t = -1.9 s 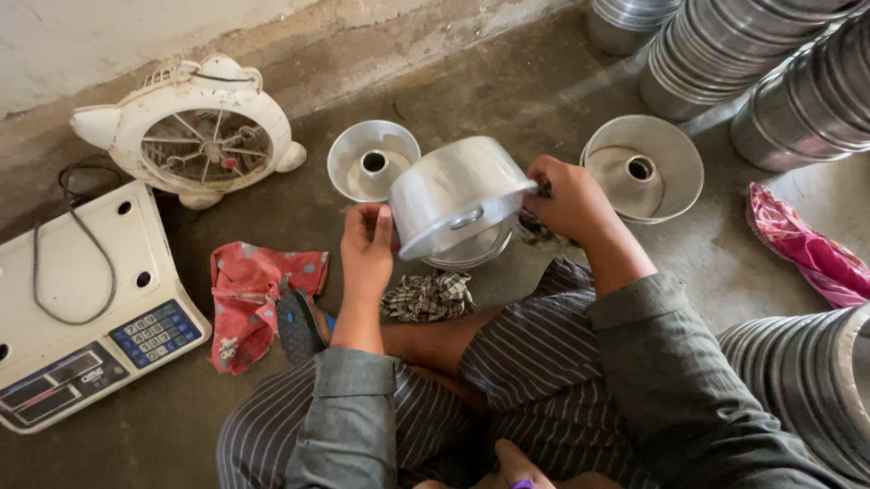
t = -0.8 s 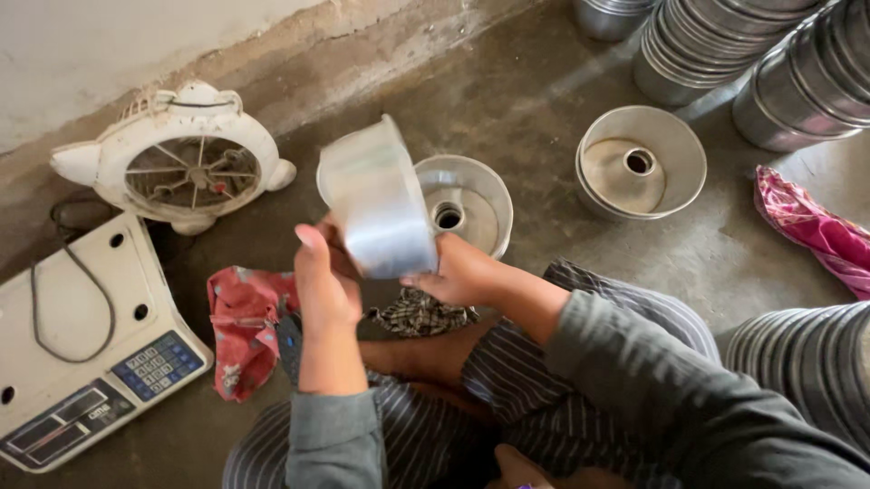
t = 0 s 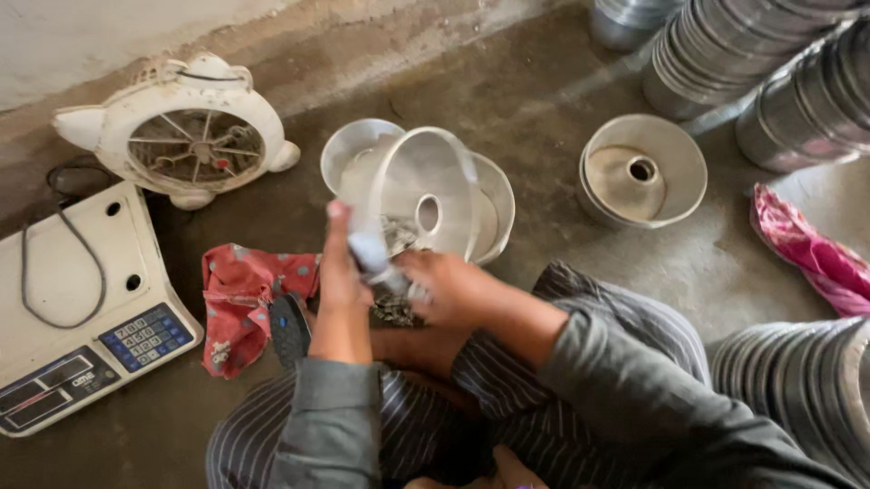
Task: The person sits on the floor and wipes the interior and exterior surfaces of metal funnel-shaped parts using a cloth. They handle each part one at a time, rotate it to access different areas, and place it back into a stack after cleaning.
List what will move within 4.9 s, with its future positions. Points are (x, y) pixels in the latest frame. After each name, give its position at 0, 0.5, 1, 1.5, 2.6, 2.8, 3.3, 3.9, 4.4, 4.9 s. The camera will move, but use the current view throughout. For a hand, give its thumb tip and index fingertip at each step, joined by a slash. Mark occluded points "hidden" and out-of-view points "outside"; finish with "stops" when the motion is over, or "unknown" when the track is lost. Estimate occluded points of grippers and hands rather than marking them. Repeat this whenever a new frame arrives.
aluminium tube cake pan: (412, 206) (398, 185) (396, 212) (399, 188) (395, 203) (434, 202) (424, 198) (412, 191) (471, 248) (368, 182)
black and white checked cloth: (397, 258) (424, 246) (435, 201) (401, 233) (433, 277) (476, 241) (541, 189) (530, 183) (487, 156) (449, 200)
left hand: (331, 215)/(371, 202) (335, 217)/(376, 199) (312, 215)/(356, 190) (336, 214)/(370, 197) (343, 243)/(368, 221) (393, 251)/(405, 240) (320, 219)/(356, 213) (357, 223)/(395, 185) (447, 285)/(459, 274) (413, 232)/(432, 222)
right hand: (401, 289)/(396, 270) (406, 276)/(393, 250) (431, 246)/(436, 230) (414, 260)/(403, 224) (422, 268)/(418, 273) (508, 223)/(444, 212) (491, 240)/(479, 195) (501, 216)/(523, 171) (504, 141)/(484, 150) (450, 242)/(442, 201)

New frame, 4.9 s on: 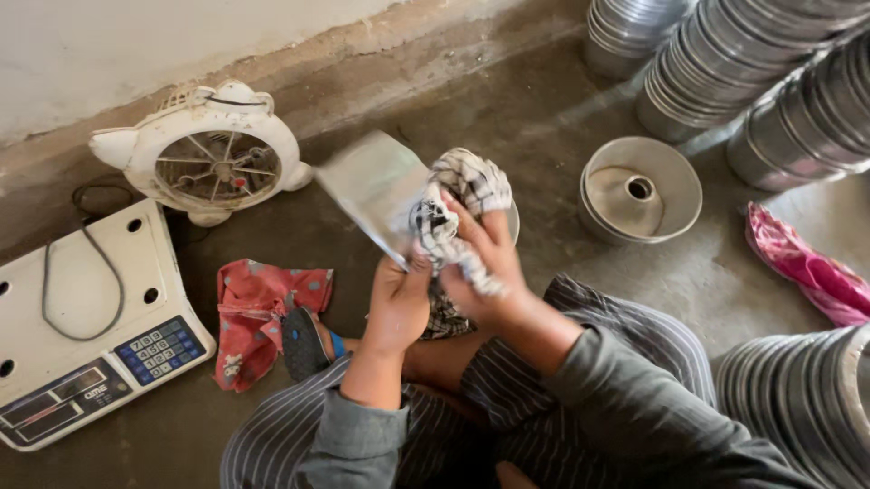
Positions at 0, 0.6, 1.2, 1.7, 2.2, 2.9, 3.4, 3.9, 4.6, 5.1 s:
aluminium tube cake pan: (383, 197) (421, 259) (404, 238) (422, 264) (763, 201) (838, 301) outside outside hidden hidden
aluminium tube cake pan: (490, 214) (490, 214) (490, 214) (490, 214) (490, 214) (454, 224) (456, 224) (455, 224) (460, 228) (460, 211)
black and white checked cloth: (458, 215) (484, 274) (487, 216) (500, 201) (799, 318) outside outside outside (531, 238) (536, 231)
left hand: (423, 246)/(441, 237) (400, 290)/(424, 254) (356, 242)/(380, 223) (326, 276)/(371, 236) (380, 231)/(383, 216) (408, 243)/(389, 226) (416, 247)/(397, 231) (416, 250)/(397, 230) (415, 256)/(402, 248) (414, 229)/(401, 238)
right hand: (459, 255)/(451, 215) (479, 292)/(457, 266) (488, 239)/(479, 226) (498, 206)/(478, 213) (728, 315)/(750, 281) outside unknown

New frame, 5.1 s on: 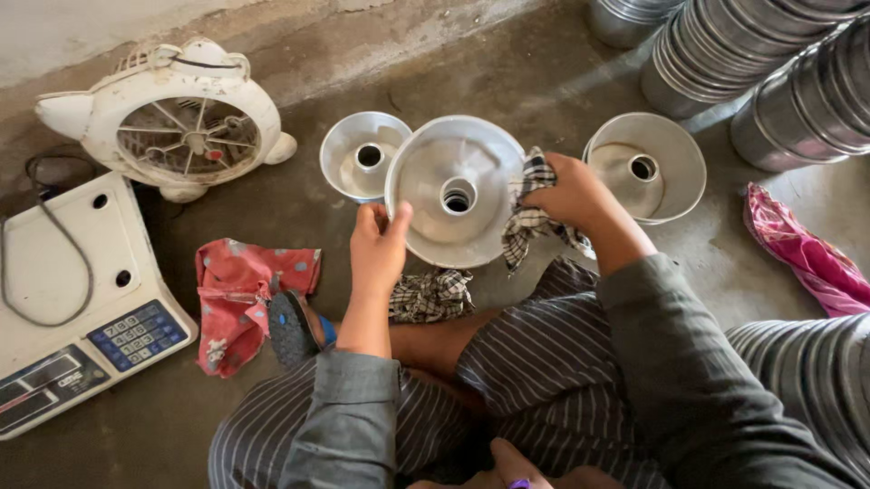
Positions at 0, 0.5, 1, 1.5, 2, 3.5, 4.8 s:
aluminium tube cake pan: (457, 192) (468, 197) (468, 201) (464, 199) (466, 197) (465, 203) (424, 207)
black and white checked cloth: (533, 211) (541, 225) (541, 228) (537, 226) (538, 226) (544, 223) (511, 208)
left hand: (405, 207)/(392, 217) (376, 205)/(380, 207) (383, 207)/(384, 214) (389, 210)/(385, 212) (391, 212)/(387, 211) (384, 213)/(376, 213) (337, 214)/(374, 184)
right hand: (527, 200)/(531, 172) (548, 215)/(542, 190) (547, 213)/(537, 192) (542, 210)/(534, 187) (543, 208)/(538, 188) (537, 217)/(536, 188) (508, 186)/(518, 161)

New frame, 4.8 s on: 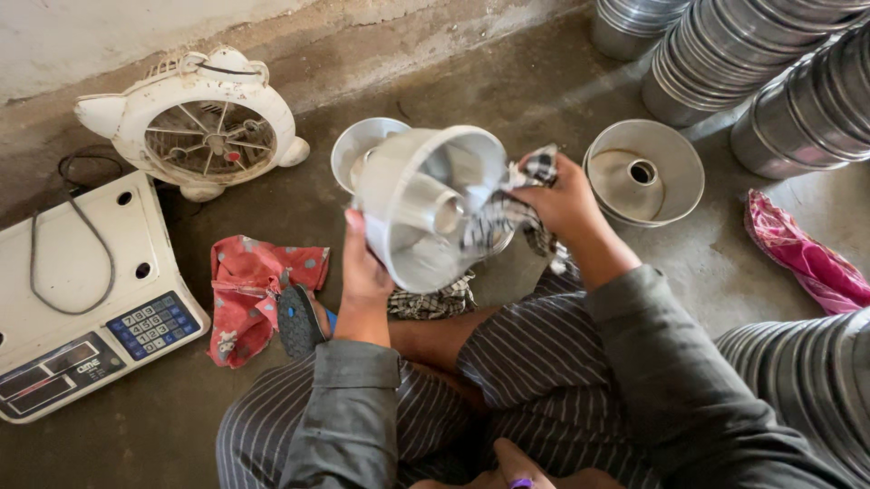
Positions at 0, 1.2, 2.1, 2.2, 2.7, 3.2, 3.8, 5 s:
aluminium tube cake pan: (430, 206) (439, 198) (409, 205) (394, 184) (405, 182) (412, 235) (423, 229) (465, 210)
black and white checked cloth: (514, 211) (415, 251) (417, 265) (444, 252) (453, 202) (446, 179) (446, 221) hidden
left hand: (346, 212)/(382, 185) (355, 214)/(396, 202) (350, 226)/(380, 210) (371, 222)/(388, 213) (411, 238)/(412, 215) (337, 218)/(376, 205) (369, 224)/(385, 214) (460, 281)/(443, 231)
right hand: (511, 189)/(521, 165) (406, 296)/(396, 234) (421, 285)/(399, 243) (414, 259)/(412, 213) (438, 208)/(432, 170) (440, 237)/(423, 191) (438, 262)/(426, 224) (449, 189)/(444, 174)

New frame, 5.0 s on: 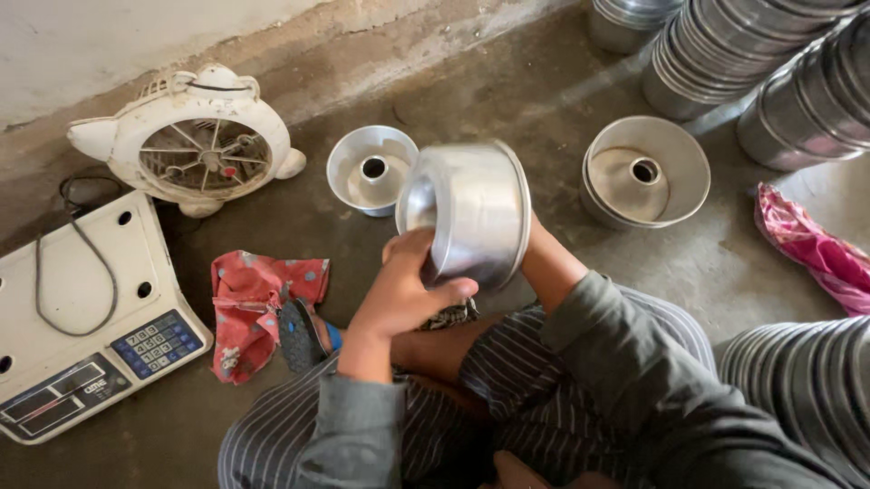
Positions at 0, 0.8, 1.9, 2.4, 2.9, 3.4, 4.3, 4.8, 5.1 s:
aluminium tube cake pan: (464, 217) (434, 242) (416, 215) (422, 213) (427, 213) (399, 196) (440, 239) (399, 169) (457, 255)
black and white checked cloth: hidden (454, 234) (471, 156) (448, 264) (532, 219) (453, 187) (425, 189) (467, 253) (475, 156)
left hand: (460, 289)/(442, 238) (401, 231)/(422, 220) (327, 230)/(365, 200) (384, 245)/(393, 226) (319, 220)/(352, 198) (305, 222)/(339, 207) (402, 240)/(415, 257) (355, 233)/(383, 204) (416, 261)/(416, 273)
right hand: (446, 197)/(440, 181) (457, 240)/(442, 225) (484, 200)/(473, 177) (412, 302)/(394, 257) (507, 181)/(492, 175) (452, 253)/(445, 223) (461, 206)/(459, 181) (426, 275)/(445, 226) (466, 199)/(467, 167)

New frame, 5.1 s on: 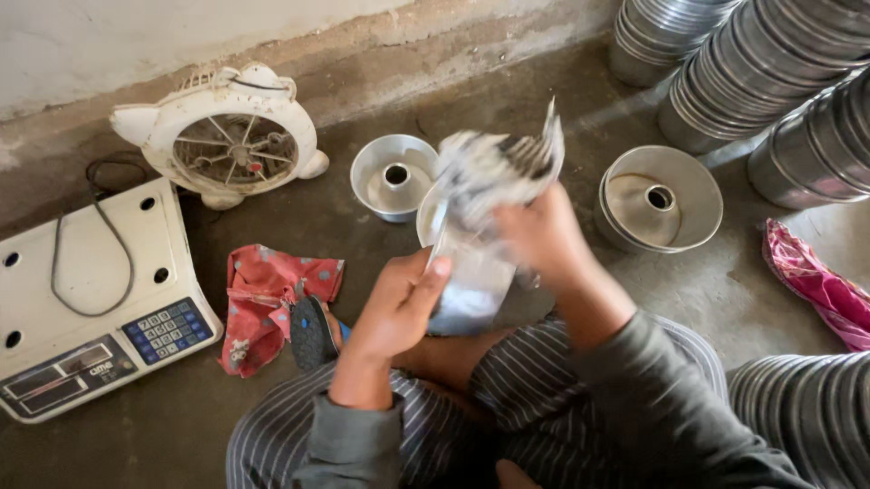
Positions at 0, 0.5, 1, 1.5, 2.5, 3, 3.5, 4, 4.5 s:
aluminium tube cake pan: (473, 265) (411, 234) outside outside hidden hidden hidden hidden hidden
aluminium tube cake pan: (435, 217) (435, 217) (435, 217) (435, 217) (470, 227) (468, 238) (463, 245) (470, 237) (475, 195)
black and white checked cloth: (500, 170) (528, 243) outside outside (543, 243) (540, 263) (527, 254) (539, 256) (547, 235)
left hand: (431, 268)/(429, 280) (371, 218)/(385, 198) (382, 223)/(392, 220) (396, 226)/(390, 222) (426, 254)/(412, 249) (419, 253)/(408, 245) (413, 250)/(399, 247) (417, 238)/(404, 232) (424, 229)/(414, 230)
right hand: (489, 210)/(491, 179) (507, 261)/(501, 207) outside outside (529, 229)/(541, 218) (526, 241)/(537, 230) (525, 242)/(529, 221) (536, 227)/(542, 211) (544, 217)/(556, 198)

